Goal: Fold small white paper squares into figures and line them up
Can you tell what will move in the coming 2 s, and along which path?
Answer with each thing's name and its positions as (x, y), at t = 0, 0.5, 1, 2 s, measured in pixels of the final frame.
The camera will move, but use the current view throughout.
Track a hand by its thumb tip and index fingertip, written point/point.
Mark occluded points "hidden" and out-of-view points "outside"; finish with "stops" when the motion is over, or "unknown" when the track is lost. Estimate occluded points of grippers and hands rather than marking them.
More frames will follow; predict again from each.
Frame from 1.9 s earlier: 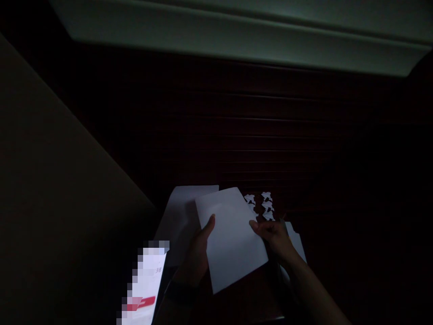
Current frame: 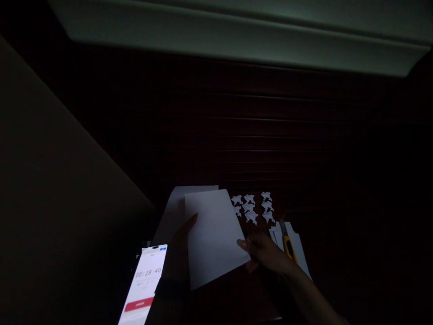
folded white paper sheet: (215, 237) (211, 235) (211, 236) (230, 249)
left hand: (198, 222)/(197, 214) (193, 216)/(197, 212) (194, 218)/(198, 213) (214, 242)/(214, 234)
right hand: (241, 240)/(245, 254) (241, 241)/(244, 256) (242, 246)/(248, 259) (252, 232)/(264, 238)

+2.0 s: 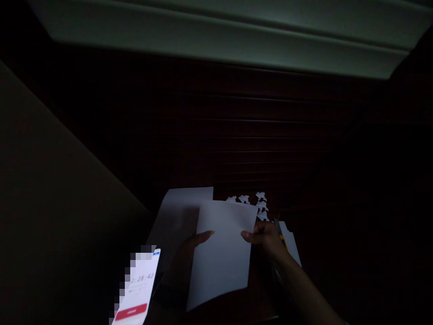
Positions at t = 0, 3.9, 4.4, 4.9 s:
folded white paper sheet: (223, 251) (228, 263) (224, 251) (235, 297)
left hand: (206, 245)/(207, 237) (214, 248)/(214, 248) (204, 240)/(206, 235) (221, 252)/(220, 267)
right hand: (245, 233)/(257, 239) (257, 216)/(263, 229) (245, 225)/(253, 237) (239, 276)/(247, 274)

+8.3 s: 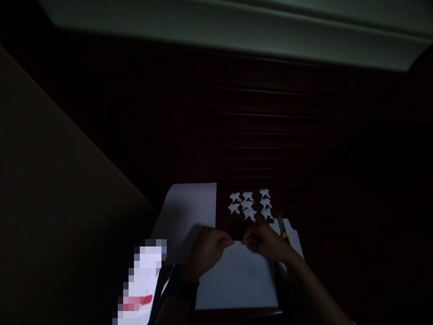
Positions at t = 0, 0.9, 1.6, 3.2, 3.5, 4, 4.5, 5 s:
folded white paper sheet: (237, 274) (221, 270) (258, 256) (225, 266) (225, 313) outside outside outside
left hand: (235, 241)/(236, 247) (216, 240)/(215, 245) (207, 231)/(213, 236) unknown
right hand: (249, 242)/(243, 245) (262, 234)/(257, 231) (271, 222)/(274, 228) (248, 249)/(254, 261) outside outside outside outside

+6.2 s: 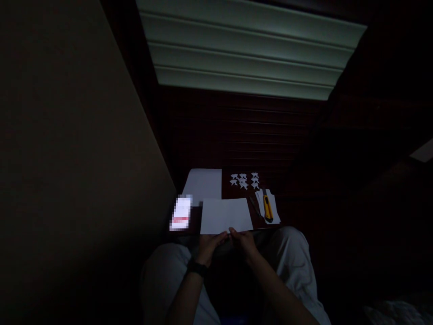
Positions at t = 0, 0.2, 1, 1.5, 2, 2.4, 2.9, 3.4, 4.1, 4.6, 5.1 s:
folded white paper sheet: (226, 216) (227, 217) (245, 210) (244, 211) (241, 213) (242, 214) (242, 214) (242, 209) (234, 215) (219, 205) (220, 207)
yellow utility knife: (267, 208) (267, 208) (267, 208) (267, 208) (267, 208) (267, 208) (267, 208) (267, 208) (267, 208) (267, 208) (264, 194)
left hand: (226, 233)/(226, 234) (227, 234)/(227, 236) (223, 235)/(220, 226) (225, 236)/(223, 233) (227, 238)/(224, 237) (229, 242)/(226, 236) (227, 241)/(223, 233) (216, 233)/(217, 233) (225, 222)/(226, 223) (214, 217)/(210, 213) (215, 219)/(210, 213)
right hand: (232, 229)/(230, 237) (233, 230)/(233, 240) (250, 225)/(256, 235) (248, 225)/(254, 236) (247, 226)/(249, 235) (247, 227)/(256, 237) (248, 227)/(259, 237) (242, 219)/(239, 225) (246, 241)/(245, 243) (253, 207)/(254, 203) (261, 199)/(260, 198)

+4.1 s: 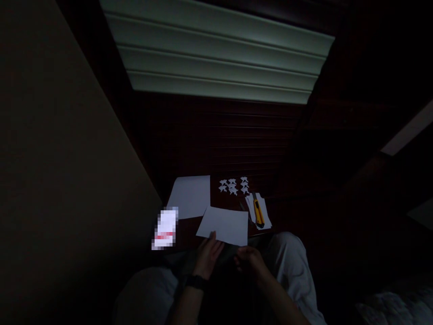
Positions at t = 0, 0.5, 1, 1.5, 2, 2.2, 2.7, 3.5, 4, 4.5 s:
folded white paper sheet: (224, 225) (207, 216) (209, 218) (213, 219) (211, 219) (213, 218) (214, 220) (209, 217) stops
yellow utility knife: (258, 212) (258, 212) (254, 196) (254, 199) (253, 211) (252, 219) (251, 217) (239, 221) (239, 237) (234, 231)
left hand: (215, 234)/(216, 235) (202, 230)/(197, 226) (203, 232)/(198, 226) (209, 234)/(205, 228) (204, 229)/(202, 223) (205, 229)/(202, 224) (212, 231)/(211, 223) (214, 231)/(211, 225) (213, 230)/(212, 223) (206, 225)/(211, 221)
right hand: (237, 253)/(237, 255) (244, 214)/(245, 210) (251, 204)/(251, 203) (256, 203)/(259, 201) unknown

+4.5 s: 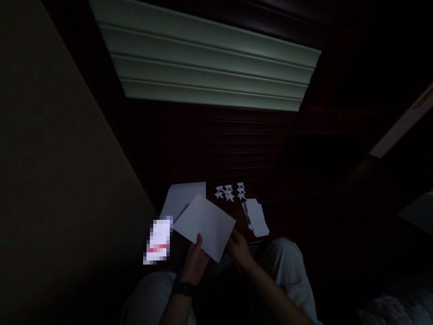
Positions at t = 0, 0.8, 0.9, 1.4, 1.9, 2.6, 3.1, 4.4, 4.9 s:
folded white paper sheet: (204, 226) (210, 229) (211, 227) (214, 225) (212, 228) hidden hidden (214, 229) (213, 229)
yellow utility knife: (232, 240) (239, 248) (239, 245) (241, 241) (243, 246) stops
left hand: (203, 235)/(207, 230) (220, 231)/(220, 228) (222, 229)/(221, 225) (230, 233)/(232, 226) (235, 231)/(237, 220) unknown
right hand: (226, 234)/(224, 232) (244, 254)/(237, 245) (246, 255)/(239, 243) (251, 249)/(243, 239) (251, 254)/(244, 244) (248, 254)/(243, 241) (248, 254)/(242, 243) (252, 254)/(246, 244) (252, 254)/(245, 244)

